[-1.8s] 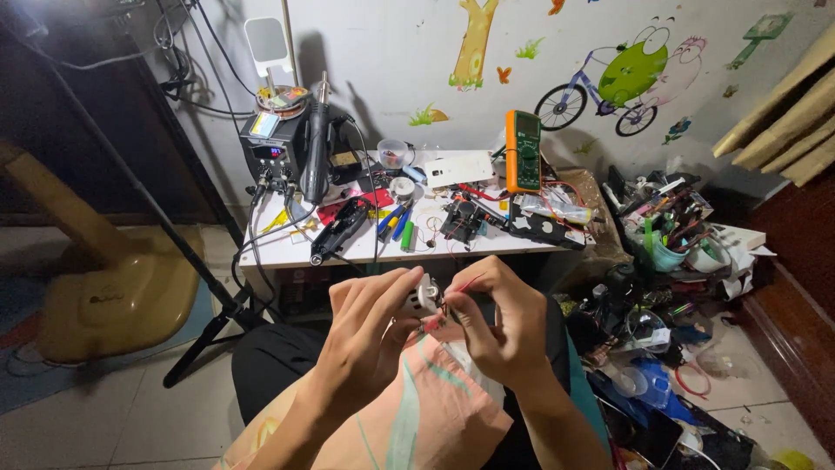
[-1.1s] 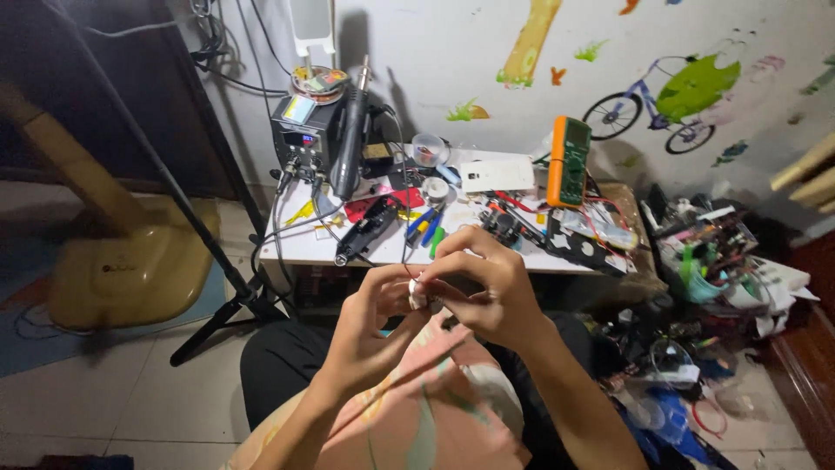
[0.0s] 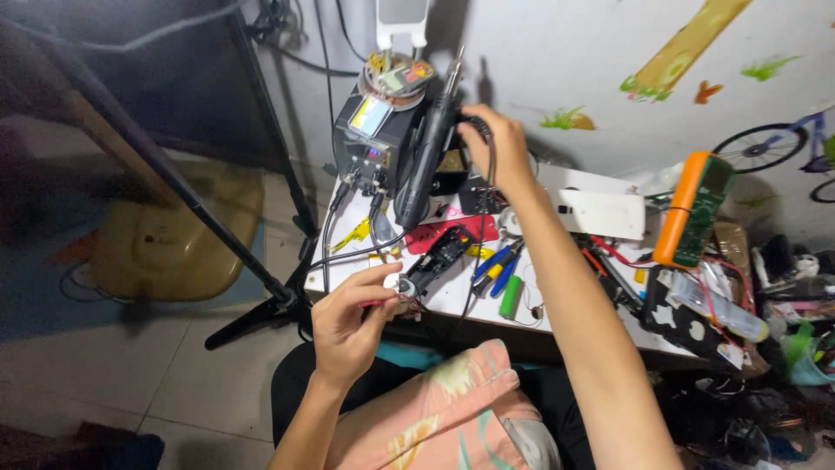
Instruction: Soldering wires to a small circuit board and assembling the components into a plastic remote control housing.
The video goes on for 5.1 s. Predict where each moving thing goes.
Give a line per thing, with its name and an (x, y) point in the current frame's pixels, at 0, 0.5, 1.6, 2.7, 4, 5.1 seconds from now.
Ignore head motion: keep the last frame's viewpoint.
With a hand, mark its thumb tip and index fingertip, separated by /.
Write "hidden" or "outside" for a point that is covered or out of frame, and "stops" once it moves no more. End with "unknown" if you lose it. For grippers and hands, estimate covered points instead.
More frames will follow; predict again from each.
small white motor assembly with wired circuit board: (404, 289) (395, 316) (413, 341) (419, 340) (439, 346) (530, 386)
black-handled soldering iron: (463, 120) (587, 231) (524, 380) (526, 387) (548, 332) (621, 375)
left hand: (399, 293)/(397, 292) (407, 337)/(388, 324) (421, 367)/(408, 353) (426, 368)/(416, 351) (435, 369)/(431, 355) (500, 399)/(494, 405)
right hand: (460, 128)/(459, 111) (639, 237)/(647, 235) (567, 400)/(565, 384) (561, 411)/(565, 398) (508, 407)/(548, 383) (527, 420)/(597, 401)

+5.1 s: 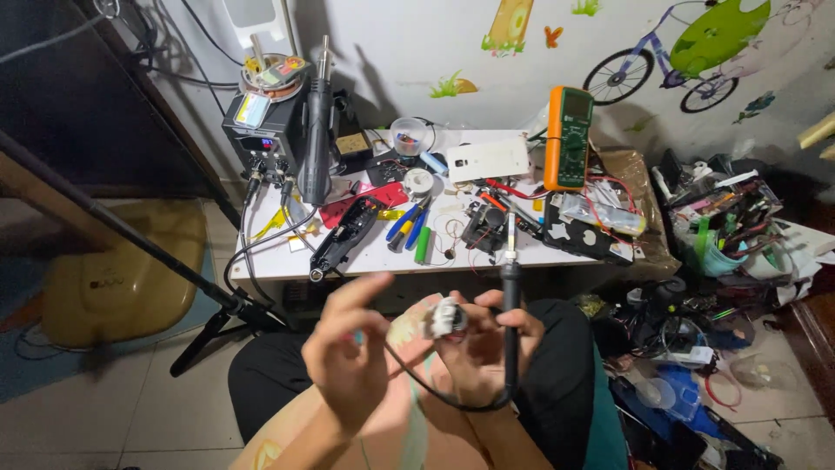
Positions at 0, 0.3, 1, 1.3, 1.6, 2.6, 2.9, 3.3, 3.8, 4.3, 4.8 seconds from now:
small white motor assembly with wired circuit board: (446, 320) (492, 309) (486, 277) (457, 282) (432, 297) (476, 333) (471, 338) (448, 368) (444, 394) (449, 391) (452, 392)
black-handled soldering iron: (511, 287) (564, 293) (567, 261) (526, 268) (533, 271) (553, 293) (544, 308) (504, 372) (492, 386) (551, 410) (531, 421)
left hand: (390, 320)/(377, 323) (435, 201)/(430, 197) (450, 288)/(449, 265) (443, 294)/(447, 260) (411, 299)/(440, 285) (453, 349)/(455, 335) (442, 347)/(442, 344) (432, 372)/(430, 373) (438, 399)/(430, 402) (441, 414)/(433, 410) (448, 413)/(439, 408)
right hand: (446, 348)/(505, 319) (483, 337)/(551, 319) (472, 300)/(542, 287) (446, 299)/(503, 291) (447, 330)/(514, 308) (474, 361)/(539, 341) (471, 362)/(531, 355) (451, 391)/(486, 402) (447, 411)/(471, 414) outside/(540, 447) (553, 469)/(549, 439)

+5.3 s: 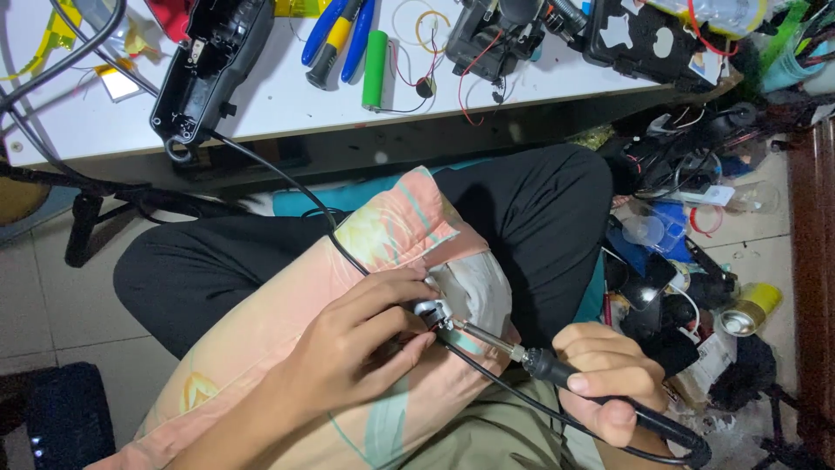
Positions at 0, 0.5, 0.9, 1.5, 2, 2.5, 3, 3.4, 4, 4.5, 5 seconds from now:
black-handled soldering iron: (551, 368) (551, 369) (545, 360) (546, 356) (545, 351) (546, 354) (546, 354) (547, 354) (546, 354) (565, 351) (544, 305)
left hand: (427, 342)/(414, 337) (430, 342)/(418, 339) (430, 343)/(420, 335) (433, 342)/(417, 340) (434, 343)/(420, 338) (434, 343)/(421, 339) (435, 342)/(421, 337) (433, 343)/(419, 337) (437, 340)/(423, 335) (437, 348)/(428, 334) (437, 348)/(432, 333)
right hand: (624, 409)/(583, 383) (619, 403)/(586, 381) (605, 375)/(576, 367) (605, 374)/(571, 361) (605, 363)/(569, 356) (603, 369)/(572, 358) (604, 370)/(570, 359) (604, 370)/(568, 359) (600, 371)/(567, 360) (641, 408)/(606, 370) (551, 365)/(545, 345)

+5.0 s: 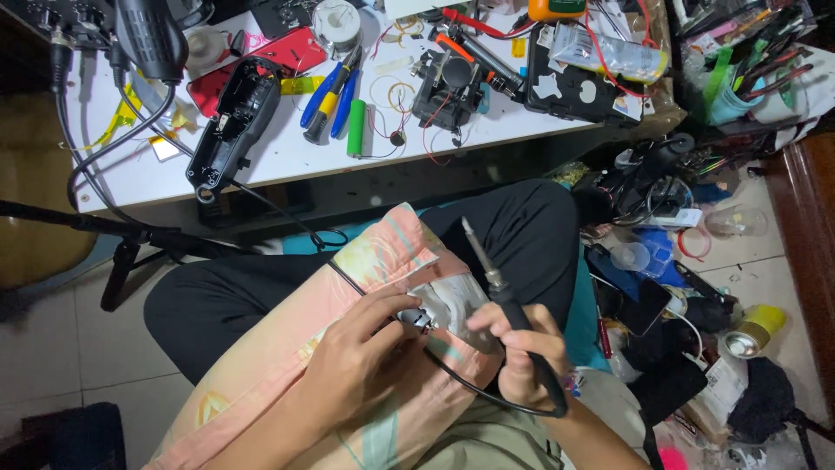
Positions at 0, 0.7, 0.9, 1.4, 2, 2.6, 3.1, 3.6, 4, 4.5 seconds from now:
small white motor assembly with wired circuit board: (415, 319) (415, 318) (414, 317) (413, 318) (416, 322) (406, 321) (411, 295) (270, 217) outside outside
black-handled soldering iron: (509, 305) (476, 296) (476, 295) (475, 300) (482, 313) (480, 322) (470, 287) (485, 186) outside outside
left hand: (419, 351)/(413, 336) (418, 348)/(412, 338) (416, 355)/(409, 339) (416, 351)/(409, 338) (424, 348)/(409, 341) (394, 298)/(411, 299) (393, 306)/(407, 285) (241, 217)/(254, 178) unknown
right hand: (518, 357)/(513, 341) (460, 329)/(471, 317) (458, 329)/(472, 318) (465, 342)/(471, 321) (466, 348)/(473, 320) (472, 343)/(477, 317) (483, 310)/(471, 289) (486, 171)/(469, 185) outside outside

